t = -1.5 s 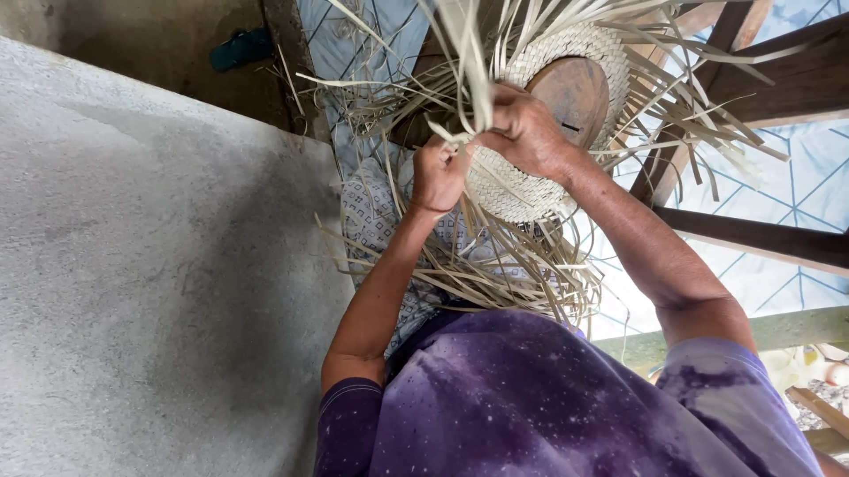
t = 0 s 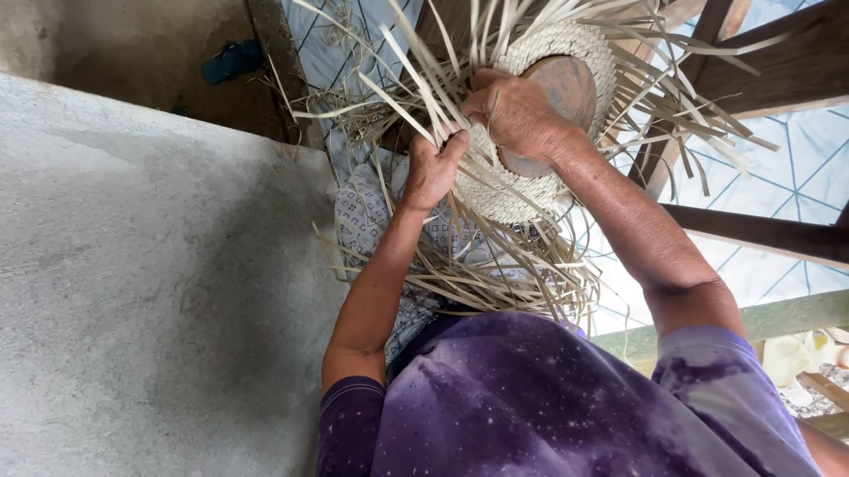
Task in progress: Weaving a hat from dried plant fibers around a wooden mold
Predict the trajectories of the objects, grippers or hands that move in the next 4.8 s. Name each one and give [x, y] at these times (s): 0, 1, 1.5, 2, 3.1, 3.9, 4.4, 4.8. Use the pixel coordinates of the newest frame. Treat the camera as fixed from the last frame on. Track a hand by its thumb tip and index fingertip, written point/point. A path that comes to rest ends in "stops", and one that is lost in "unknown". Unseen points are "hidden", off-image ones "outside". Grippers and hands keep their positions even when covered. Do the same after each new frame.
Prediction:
partly woven straw hat on wooden mold: [541, 117] [542, 117] [536, 126] [544, 134] [543, 120] stops
long dried fiber strip: hidden hidden hidden hidden [364, 253] [372, 233] [294, 272] [325, 282]
left hand: [468, 135]/[439, 168] [492, 134]/[482, 135] [488, 136]/[477, 135] [435, 145]/[465, 132] [336, 189]/[341, 184] [345, 171]/[348, 176] [282, 267]/[297, 257] [224, 250]/[245, 243]
right hand: [469, 115]/[463, 120] [474, 150]/[482, 121] [443, 205]/[467, 164] [459, 208]/[454, 201] [459, 210]/[454, 203] [488, 227]/[457, 225] [417, 266]/[402, 238] [454, 287]/[447, 294]

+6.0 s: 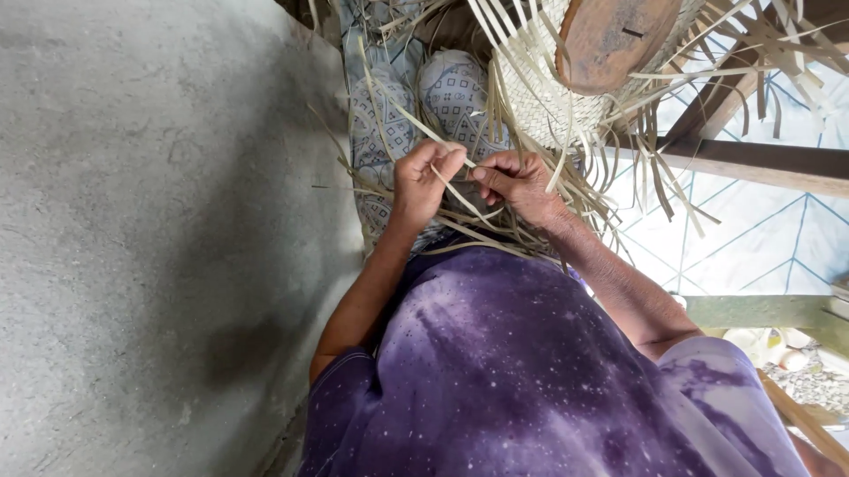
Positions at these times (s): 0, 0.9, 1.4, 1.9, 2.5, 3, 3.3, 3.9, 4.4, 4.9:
partly woven straw hat on wooden mold: [600, 46] [600, 46] [600, 46] [600, 46] [600, 46] [605, 30] stops
long dried fiber strip: [458, 156] [499, 109] [609, 6] [479, 39] [482, 47] [496, 45] [501, 40] hidden hidden hidden
left hand: [466, 152]/[458, 157] [449, 141]/[485, 162] [408, 127]/[406, 134] [457, 47]/[457, 47] [420, 46]/[414, 40] [488, 40]/[488, 40] [496, 39]/[493, 35] [495, 46]/[487, 42] [490, 50]/[487, 47] [492, 50]/[492, 39]
right hand: [472, 170]/[474, 180] [474, 144]/[473, 128] outside [492, 34]/[482, 37] [507, 57]/[506, 51] [505, 52]/[508, 49] [513, 39]/[521, 35] [535, 38]/[527, 30] [476, 42]/[482, 26] [486, 25]/[489, 21]

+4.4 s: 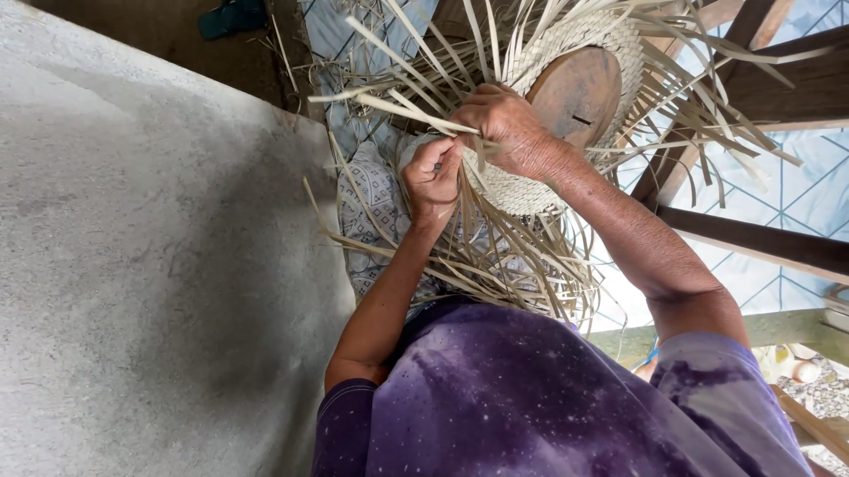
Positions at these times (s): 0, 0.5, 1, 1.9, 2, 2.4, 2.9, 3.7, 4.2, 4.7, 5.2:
left hand: [460, 146]/[457, 143] [462, 143]/[461, 134] [461, 135]/[466, 143] [474, 128]/[479, 115] [477, 126]/[480, 118] [479, 127]/[479, 104] [478, 120]/[481, 121] [488, 122]/[482, 127] [492, 115]/[499, 107] [496, 109]/[491, 112] [495, 99]/[495, 115]
right hand: [446, 144]/[450, 127] [454, 124]/[457, 120] [467, 136]/[478, 135] [475, 141]/[470, 135] [488, 119]/[471, 122] [470, 99]/[471, 107] [493, 125]/[481, 125] [474, 94]/[482, 101] [492, 115]/[490, 117] [490, 95]/[492, 103] [495, 114]/[501, 111]

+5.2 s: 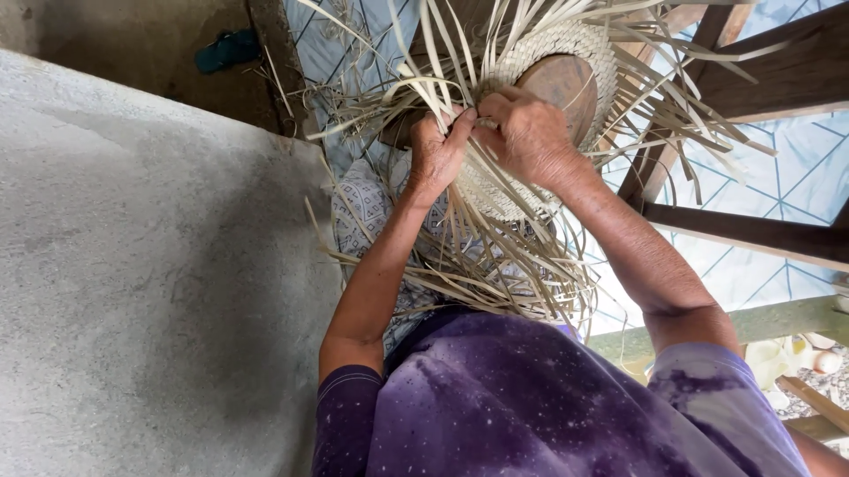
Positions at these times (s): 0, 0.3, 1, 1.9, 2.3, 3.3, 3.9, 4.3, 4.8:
long dried fiber strip: hidden hidden hidden hidden hidden [411, 186] [384, 268] [386, 260] [419, 294]
left hand: [473, 112]/[475, 127] [481, 105]/[482, 120] [487, 122]/[485, 131] [495, 120]/[491, 135] [454, 118]/[452, 128] [256, 243]/[274, 263] [354, 280]/[377, 250] [342, 195]/[309, 182] [403, 233]/[407, 249]
right hand: [477, 126]/[482, 122] [496, 153]/[503, 155] [562, 226]/[554, 221] [576, 226]/[582, 239] [445, 204]/[432, 201] [549, 130]/[543, 125] [443, 275]/[438, 283] [425, 308]/[434, 305] [438, 317]/[446, 317]

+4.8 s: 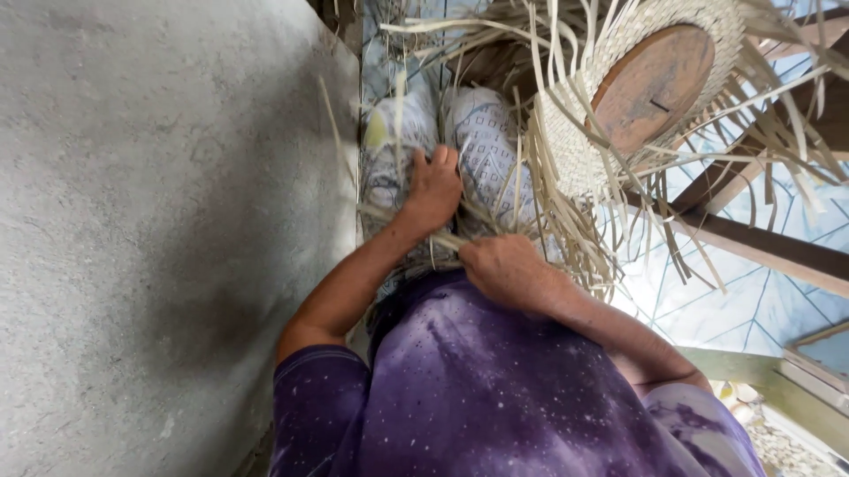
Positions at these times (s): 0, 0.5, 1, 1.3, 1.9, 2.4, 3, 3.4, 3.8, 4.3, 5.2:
long dried fiber strip: [444, 240] [421, 236] [415, 225] [435, 234] [435, 234] [435, 234] [435, 234] [435, 234] [435, 234] hidden hidden
long dried fiber strip: hidden hidden hidden hidden hidden hidden [482, 66] [472, 74] [391, 84] [333, 236] [506, 172]
left hand: [447, 172]/[446, 190] [445, 183]/[463, 190] [422, 13]/[421, 19] [433, 32]/[427, 29] [420, 54]/[419, 50] [417, 52]/[415, 49] [475, 77]/[469, 73] [464, 101]/[457, 110] [274, 137]/[277, 142] [414, 178]/[407, 172] [436, 118]/[441, 113]
right hand: [468, 266]/[474, 268] [460, 266]/[468, 260] [437, 236]/[431, 230] [442, 143]/[435, 125] [480, 53]/[470, 70] [457, 78]/[459, 82] [450, 91]/[450, 86] [492, 14]/[469, 57] [513, 52]/[493, 52] [420, 163]/[403, 115] [579, 205]/[569, 215]

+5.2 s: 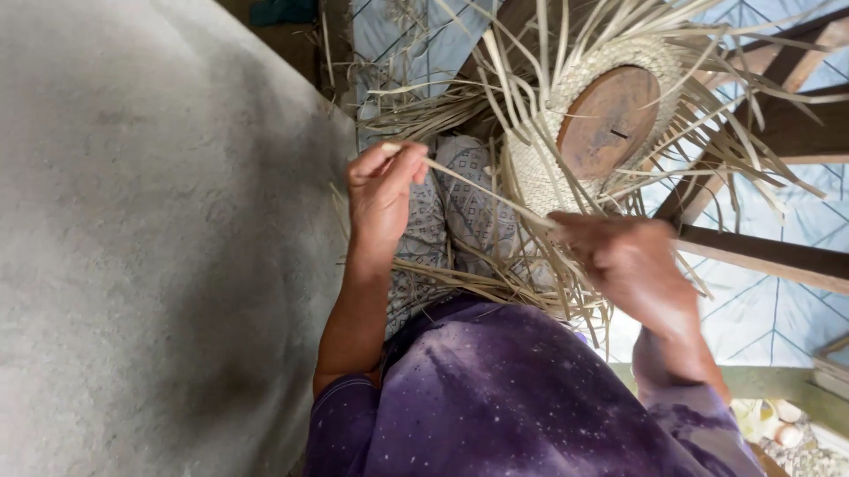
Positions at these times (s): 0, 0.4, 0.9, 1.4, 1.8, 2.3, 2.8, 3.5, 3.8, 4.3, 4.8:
long dried fiber strip: [484, 191] [526, 170] [621, 163] [543, 142] [745, 12] [550, 123] [540, 119] [497, 128] [505, 129] [509, 130] [512, 127]
left hand: [418, 151]/[423, 147] [499, 186]/[505, 174] [486, 161]/[488, 161] [449, 224]/[454, 241] [454, 124]/[457, 130] [501, 145]/[484, 118] [480, 138]/[473, 123] [426, 129]/[401, 121] [465, 135]/[435, 125] [507, 119]/[503, 114] [504, 127]/[501, 120]
right hand: [552, 213]/[546, 224] [539, 162]/[526, 167] [501, 173]/[497, 175] [632, 73]/[605, 88] [736, 18]/[731, 20] [516, 126]/[524, 123] [533, 116]/[532, 116] [523, 127]/[530, 127] [510, 133]/[517, 131] [510, 128]/[516, 128] [516, 113]/[521, 116]

